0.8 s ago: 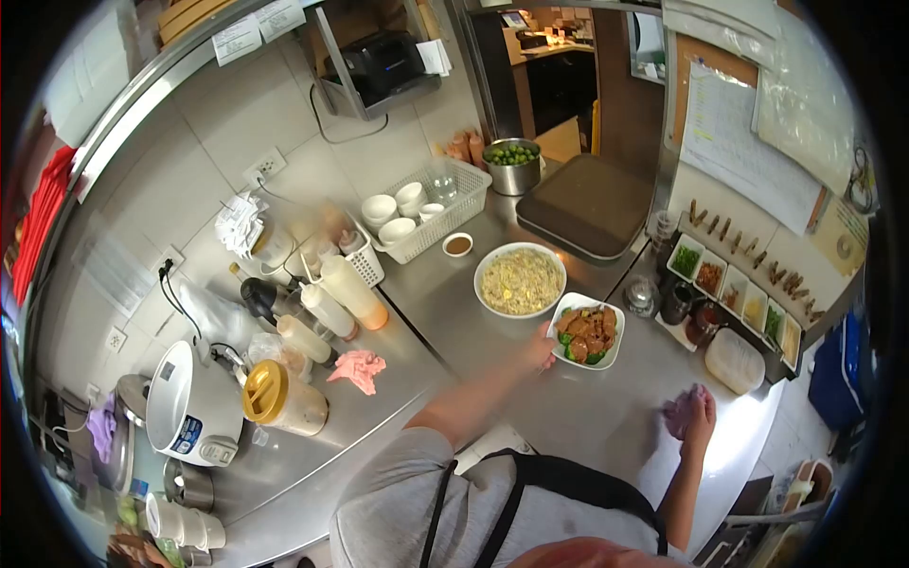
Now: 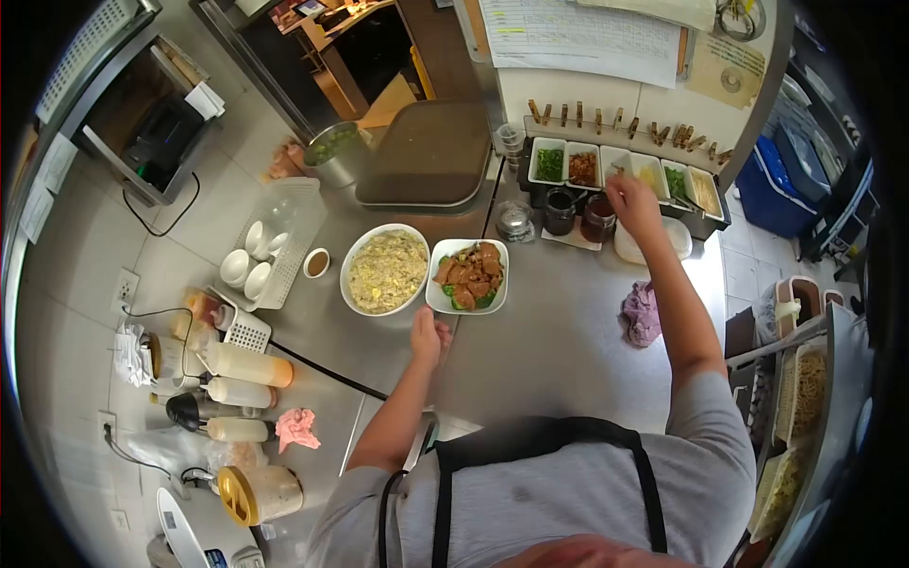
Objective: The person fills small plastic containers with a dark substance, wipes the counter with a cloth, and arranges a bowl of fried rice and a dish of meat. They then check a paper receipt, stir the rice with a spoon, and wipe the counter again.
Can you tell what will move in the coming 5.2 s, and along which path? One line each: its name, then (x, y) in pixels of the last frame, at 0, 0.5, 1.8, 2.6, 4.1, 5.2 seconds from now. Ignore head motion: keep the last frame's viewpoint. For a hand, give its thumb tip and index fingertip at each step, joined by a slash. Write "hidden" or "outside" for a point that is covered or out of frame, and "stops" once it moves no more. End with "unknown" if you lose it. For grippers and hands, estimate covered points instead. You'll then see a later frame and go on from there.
white paper receipt: (61, 165) (61, 165) (61, 165) (303, 315) (393, 358) (304, 291)
left hand: (427, 309)/(435, 309) (429, 314)/(434, 308) (75, 220)/(79, 214) (295, 337)/(308, 329) (403, 386)/(387, 368) (290, 324)/(290, 306)
right hand: (610, 190)/(612, 184) (549, 104)/(551, 100) (440, 387)/(440, 383) (425, 355)/(424, 350) (418, 360)/(414, 361) (431, 349)/(431, 349)

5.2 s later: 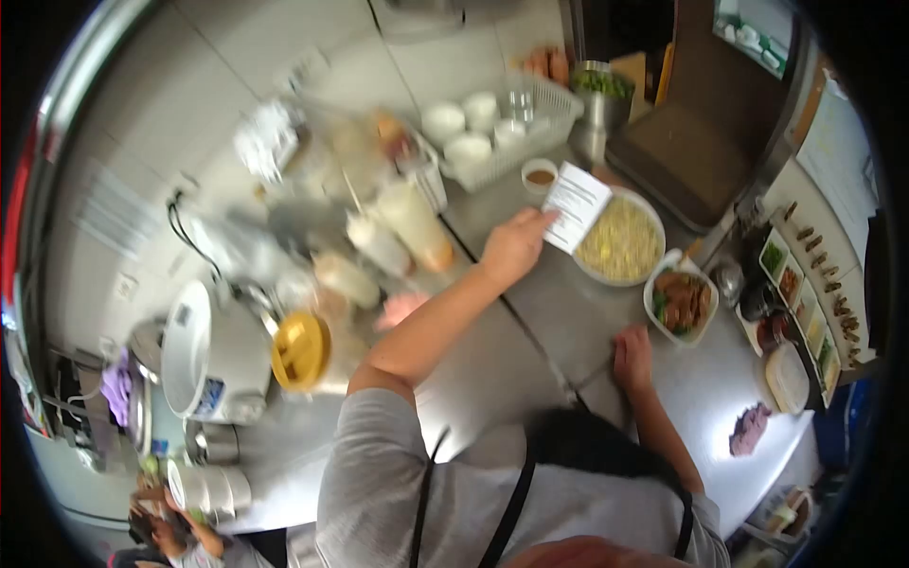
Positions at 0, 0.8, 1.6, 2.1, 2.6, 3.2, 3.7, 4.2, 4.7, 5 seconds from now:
pink cloth: (401, 308) (401, 308) (401, 308) (403, 356) (438, 488) (416, 530) (340, 498) (369, 447) (366, 438) (364, 440)
left hand: (536, 227)/(554, 211) outside (443, 308)/(429, 289) (444, 352)/(431, 337) (461, 464)/(458, 459) (403, 499)/(410, 489) (325, 496)/(343, 487) (298, 495)/(286, 488) stops
right hand: (621, 341)/(621, 340) (625, 342)/(624, 342) (621, 345)/(620, 344) (621, 352)/(620, 349) (622, 366)/(620, 363) (494, 459)/(486, 444) (374, 457)/(371, 453) (381, 426)/(377, 400) (378, 416)/(373, 396) (377, 417)/(373, 398)

